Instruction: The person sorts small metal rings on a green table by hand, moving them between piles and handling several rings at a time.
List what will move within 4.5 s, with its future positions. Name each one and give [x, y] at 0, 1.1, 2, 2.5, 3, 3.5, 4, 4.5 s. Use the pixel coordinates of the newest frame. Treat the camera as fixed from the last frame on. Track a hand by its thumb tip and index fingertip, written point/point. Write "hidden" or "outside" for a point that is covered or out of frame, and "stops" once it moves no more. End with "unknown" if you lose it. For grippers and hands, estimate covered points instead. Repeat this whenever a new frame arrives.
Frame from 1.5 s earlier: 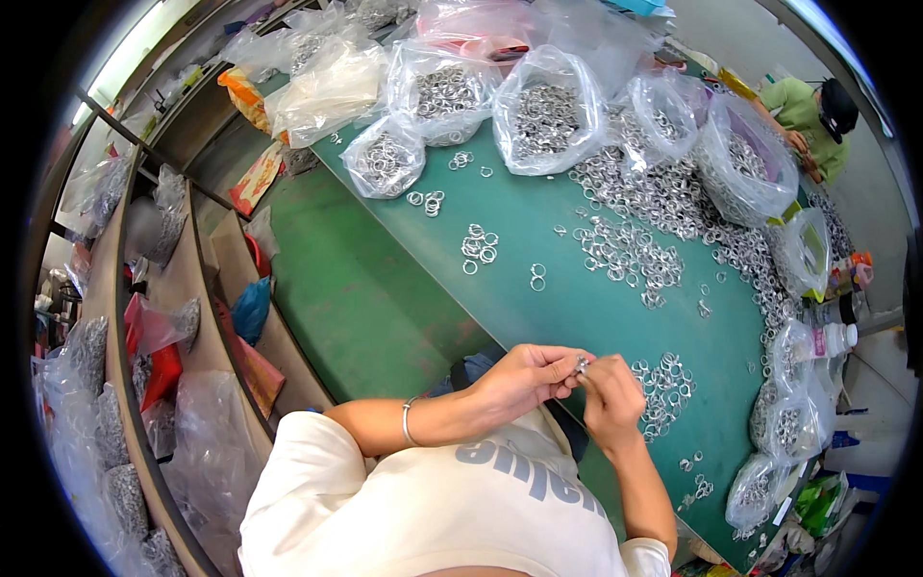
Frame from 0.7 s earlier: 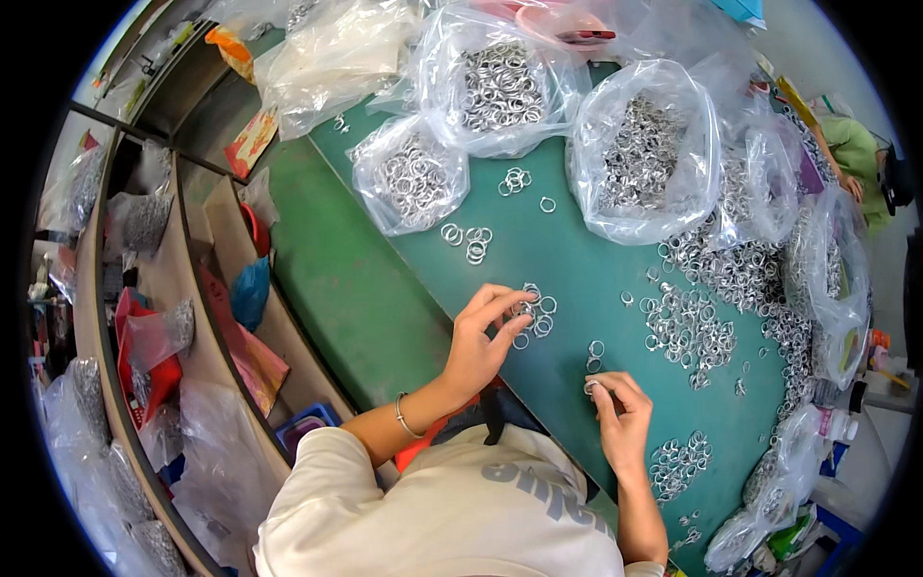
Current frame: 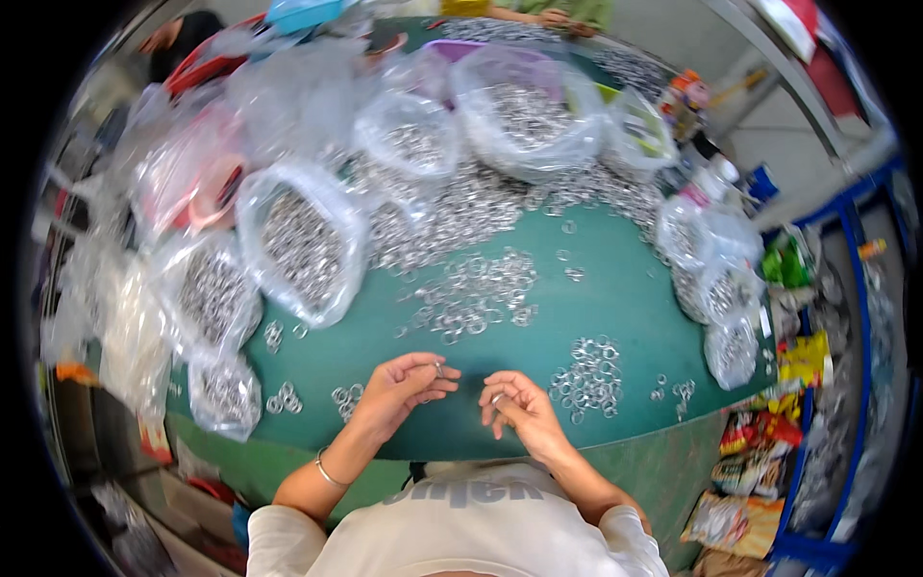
small linked silver rings: [498, 400] [547, 348] hidden hidden hidden hidden hidden hidden
loose spread of silver rings: [476, 293] [476, 293] [476, 293] [473, 291] [506, 282] [515, 280] stops
left hand: [431, 364]/[445, 359] [516, 387]/[514, 367] [293, 408]/[277, 392] [439, 404]/[434, 382] [406, 338]/[400, 330] [424, 328]/[417, 304] [416, 297]/[414, 290] [409, 310]/[407, 298]
right hand: [496, 397]/[487, 386] [541, 359]/[528, 336] [498, 414]/[483, 399] [467, 336]/[454, 301] [525, 281]/[523, 267] [467, 301]/[463, 291] [468, 353]/[471, 346] [462, 301]/[458, 295]

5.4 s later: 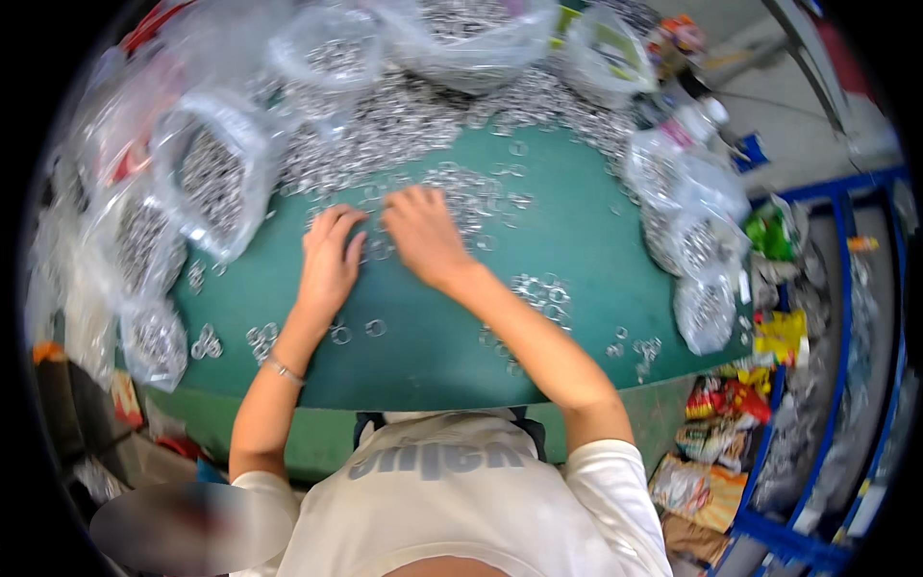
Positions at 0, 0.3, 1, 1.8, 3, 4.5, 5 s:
loose spread of silver rings: [464, 199] [457, 193] [449, 209] [437, 198] [380, 223] [389, 221] [389, 221]
left hand: [357, 237]/[360, 215] [374, 261]/[368, 238] [365, 258]/[373, 237] [394, 226]/[394, 193] [435, 222]/[446, 198] [465, 216]/[470, 205] [459, 266]/[466, 255]
right hand: [394, 231]/[390, 223] [399, 231]/[399, 225] [630, 348]/[640, 331] [530, 230]/[531, 213] [623, 331]/[633, 324] [494, 223]/[496, 205] [476, 268]/[478, 258]

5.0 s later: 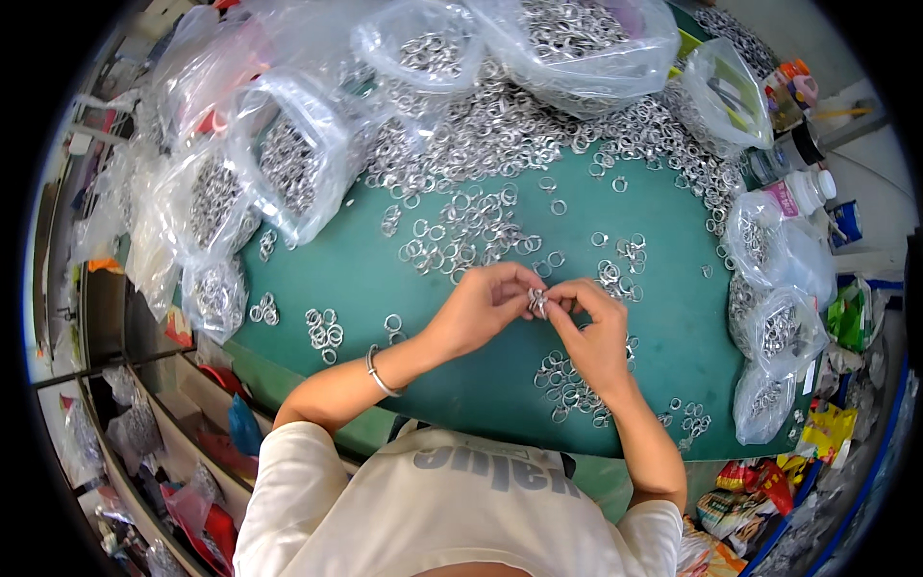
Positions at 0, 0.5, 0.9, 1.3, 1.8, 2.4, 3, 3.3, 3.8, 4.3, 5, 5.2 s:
small linked silver rings: [537, 303] [391, 334] [332, 353] [383, 352] [619, 302] [760, 242] hidden hidden hidden hidden hidden hidden
loose spread of silver rings: [464, 231] [464, 231] [464, 231] [464, 231] [464, 231] [464, 231] [464, 231] [467, 229] [468, 227] [465, 238] [461, 222] [450, 218]
small cluster of silver rings: [622, 268] [622, 268] [622, 268] [622, 268] [622, 268] [622, 268] [622, 268] [592, 253] [586, 247] [580, 241] [562, 247] [578, 254]
left hand: [531, 298]/[540, 288] [386, 336]/[392, 324] [331, 355]/[328, 340] [382, 356]/[377, 340] [367, 345]/[357, 320] [350, 325]/[336, 302] [401, 330]/[396, 304] [494, 302]/[505, 257] [521, 272]/[545, 239] [486, 206]/[496, 181] [493, 274]/[508, 245] [467, 260]/[478, 229]
right hand: [546, 305]/[550, 296] [447, 356]/[447, 354] [383, 342]/[384, 341] [388, 370]/[386, 355] [623, 307]/[622, 305] [757, 243]/[760, 240] [629, 302]/[658, 247] [581, 276]/[596, 229] [557, 286]/[559, 235] [576, 247]/[583, 218] [558, 272]/[558, 246] [587, 264]/[585, 243]

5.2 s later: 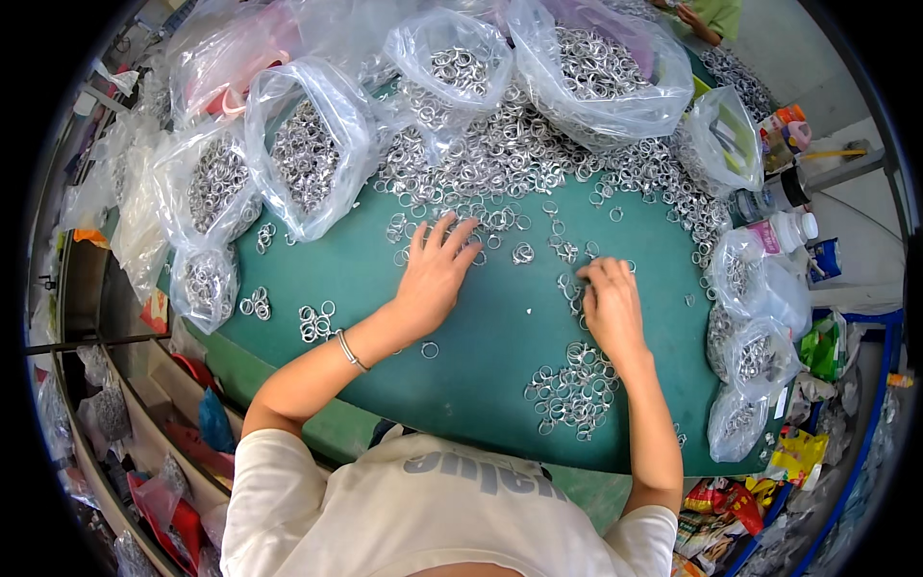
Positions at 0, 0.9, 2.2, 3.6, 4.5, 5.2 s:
tangled bunch of silver rings: [522, 254] [524, 273] [515, 329] [531, 341] [531, 360] [524, 376]
left hand: [465, 274]/[479, 245] [518, 278]/[533, 270] [500, 315]/[513, 316] [522, 343]/[527, 328] [521, 360]/[527, 350] [508, 381]/[521, 370]
right hand: [580, 287]/[580, 267] [535, 283]/[528, 266] [524, 350]/[520, 317] [539, 357]/[547, 350] [533, 359]/[536, 352] [531, 378]/[532, 370]

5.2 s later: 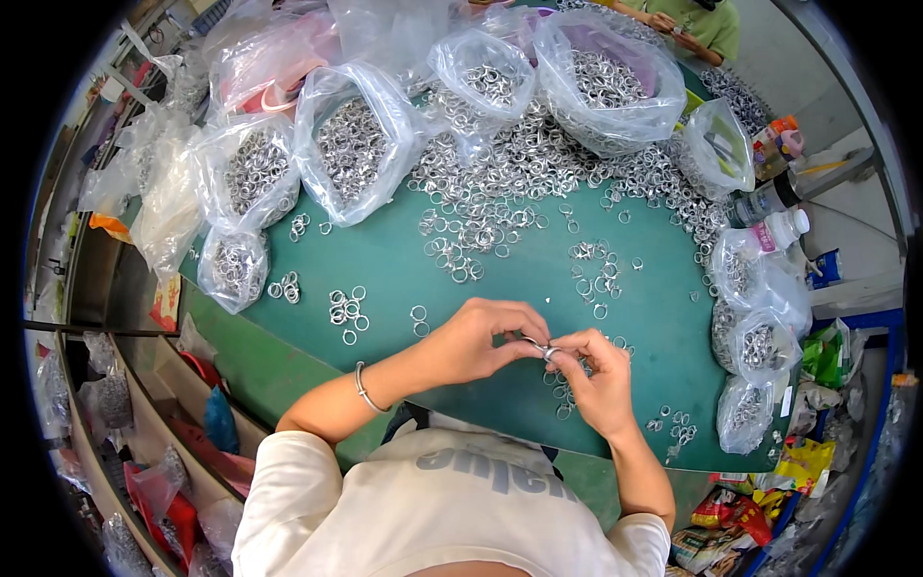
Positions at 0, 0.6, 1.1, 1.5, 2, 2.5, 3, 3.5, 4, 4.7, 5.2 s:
tangled bunch of silver rings: [545, 351] [539, 326] [542, 335] [547, 340] [544, 350] [537, 342] [538, 354] [540, 370] [535, 372] [600, 346] [652, 376]
left hand: [531, 355]/[543, 344] [540, 312]/[547, 322] [532, 322]/[546, 333] [528, 342]/[535, 332] [526, 359]/[530, 349] [517, 341]/[529, 337] [519, 358]/[533, 329] [520, 370]/[538, 357] [533, 358]/[536, 366] [523, 327]/[532, 326] [554, 315]/[559, 308]
right hand: [551, 354]/[552, 346] [572, 347]/[569, 335] [540, 343]/[527, 326] [557, 340]/[545, 336] [554, 345]/[544, 340] [552, 352]/[538, 330] [548, 353]/[548, 347] [555, 373]/[546, 366] [553, 376]/[546, 371] [601, 367]/[599, 355] [661, 357]/[656, 367]

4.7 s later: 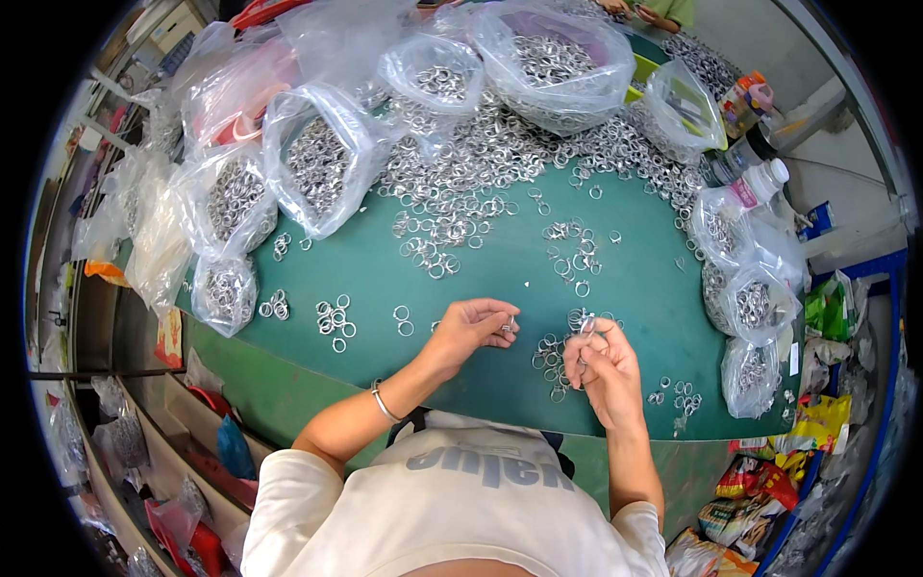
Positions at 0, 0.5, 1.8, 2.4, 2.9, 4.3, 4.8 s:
tangled bunch of silver rings: [583, 323] [644, 348] hidden hidden hidden hidden hidden
small cluster of silver rings: [574, 251] [574, 251] [567, 258] [569, 259] [566, 258] [576, 288] [588, 319]
left hand: [505, 314]/[515, 313] [536, 299]/[541, 292] [541, 286]/[552, 269] [531, 260]/[543, 255] [528, 252]/[541, 227] [539, 267]/[560, 245] [556, 323]/[578, 302]
right hand: [586, 344]/[583, 332] [651, 328]/[647, 339] [580, 278]/[587, 260] [583, 276]/[586, 254] [598, 264]/[604, 229] [610, 293]/[612, 264] [608, 331]/[607, 309]

